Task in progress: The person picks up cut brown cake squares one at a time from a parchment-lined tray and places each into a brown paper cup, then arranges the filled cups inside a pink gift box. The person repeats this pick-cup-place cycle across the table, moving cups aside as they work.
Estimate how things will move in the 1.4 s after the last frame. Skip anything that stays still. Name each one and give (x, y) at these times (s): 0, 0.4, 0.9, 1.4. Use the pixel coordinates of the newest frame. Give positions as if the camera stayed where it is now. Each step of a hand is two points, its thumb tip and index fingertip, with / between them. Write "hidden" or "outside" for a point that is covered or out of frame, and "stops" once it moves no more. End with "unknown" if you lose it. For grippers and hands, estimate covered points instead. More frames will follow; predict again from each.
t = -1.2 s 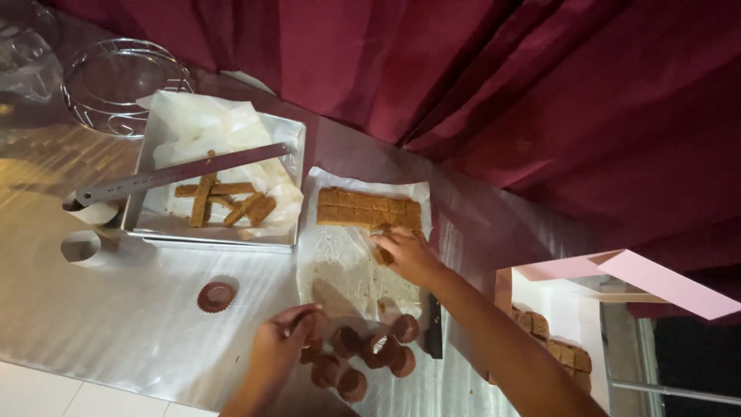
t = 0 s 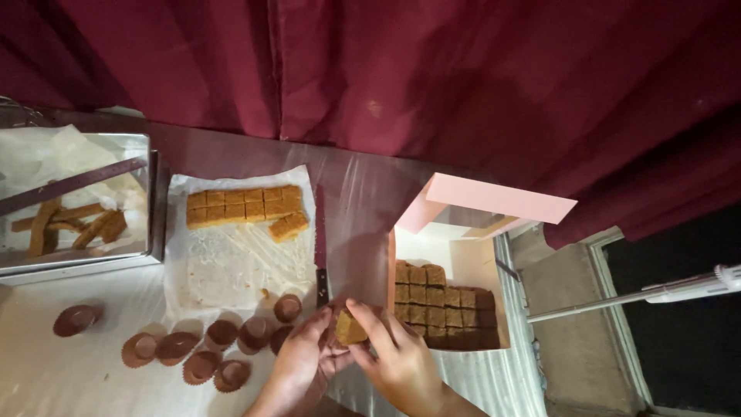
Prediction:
brown cake square: (351, 328) (377, 329) (388, 341) (395, 350)
brown paper cup: (338, 329) (356, 332) (372, 341) (391, 353)
left hand: (323, 313)/(345, 307) (339, 314)/(357, 300) (360, 335)/(368, 316) (380, 354)/(406, 335)
right hand: (354, 346)/(354, 302) (374, 348)/(383, 292) (397, 363)/(400, 306) (391, 410)/(415, 303)

